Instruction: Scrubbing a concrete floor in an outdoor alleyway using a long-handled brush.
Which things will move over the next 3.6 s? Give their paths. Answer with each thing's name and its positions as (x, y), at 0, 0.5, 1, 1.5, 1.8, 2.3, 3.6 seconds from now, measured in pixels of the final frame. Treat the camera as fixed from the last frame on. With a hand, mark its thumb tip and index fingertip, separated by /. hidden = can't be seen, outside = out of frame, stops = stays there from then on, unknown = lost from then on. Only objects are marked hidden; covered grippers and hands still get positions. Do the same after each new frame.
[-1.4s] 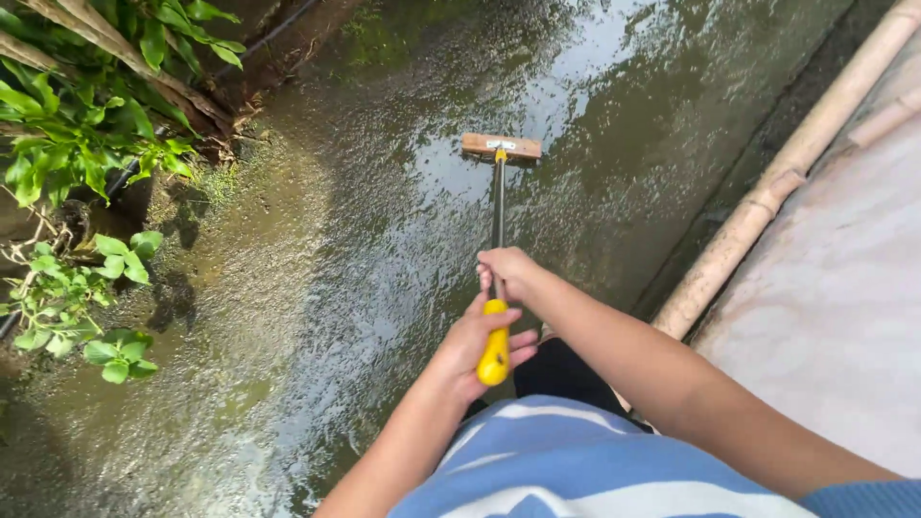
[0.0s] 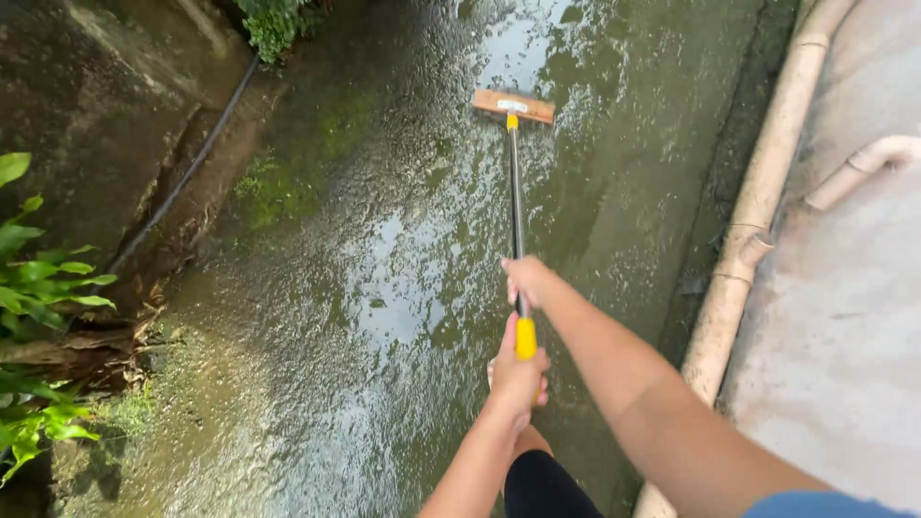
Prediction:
long-handled scrub brush with yellow grip: (518, 223) (494, 246) (505, 99) (518, 4) (511, 15) outside outside
left hand: (545, 370)/(511, 323) (522, 427)/(482, 375) (515, 229)/(482, 211) (538, 131)/(506, 127) (531, 119)/(518, 138) (534, 97)/(520, 111) outside
right hand: (502, 267)/(508, 279) (485, 294)/(489, 318) (485, 162)/(485, 186) (500, 70)/(504, 89) (489, 91)/(492, 96) (491, 56)/(497, 64) outside

